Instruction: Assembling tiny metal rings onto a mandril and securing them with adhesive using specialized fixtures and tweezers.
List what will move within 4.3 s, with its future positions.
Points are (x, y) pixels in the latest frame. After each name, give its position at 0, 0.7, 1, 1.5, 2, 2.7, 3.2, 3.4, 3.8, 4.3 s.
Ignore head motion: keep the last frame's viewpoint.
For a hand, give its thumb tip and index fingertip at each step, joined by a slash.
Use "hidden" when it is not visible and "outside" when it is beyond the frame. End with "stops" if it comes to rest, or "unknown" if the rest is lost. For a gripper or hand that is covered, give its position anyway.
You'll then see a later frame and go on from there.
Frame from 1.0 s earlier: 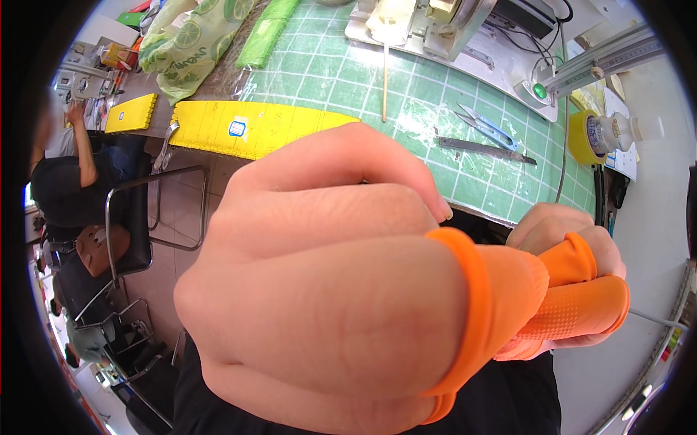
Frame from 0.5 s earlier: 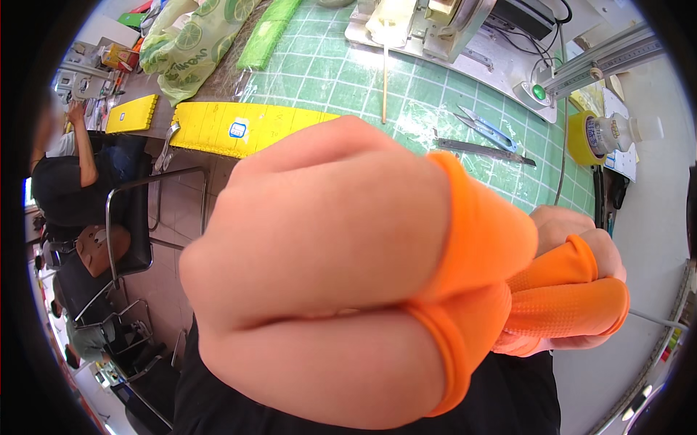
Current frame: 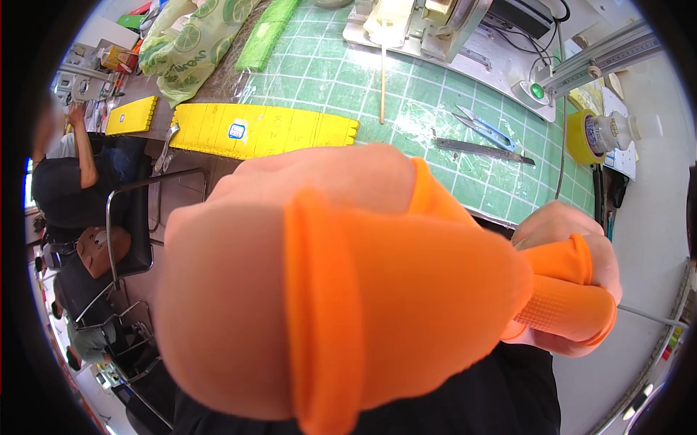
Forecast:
small blue tool: hidden hidden (313, 261) (319, 262) (319, 264) (325, 259) hidden hidden hidden (329, 238)
left hand: (390, 311)/(379, 256) (402, 343)/(426, 307) (385, 358)/(403, 242) (371, 349)/(403, 254) (349, 369)/(397, 298) (366, 319)/(384, 251) (411, 338)/(431, 255) (431, 315)/(465, 271) (416, 273)/(436, 261) (415, 275)/(444, 264)
right hand: (465, 327)/(481, 283) (461, 317)/(498, 267) (447, 307)/(481, 264) (445, 315)/(487, 273) (444, 311)/(486, 267) (448, 304)/(486, 268) (451, 294)/(486, 266) (448, 294)/(481, 264) (447, 291)/(483, 257) (446, 297)/(480, 261)

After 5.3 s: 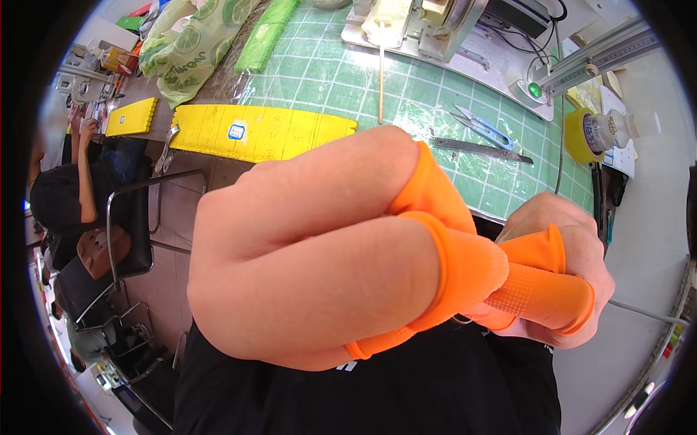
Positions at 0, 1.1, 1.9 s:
left hand: (445, 271)/(459, 248) (423, 276)/(457, 262) (445, 285)/(446, 294)

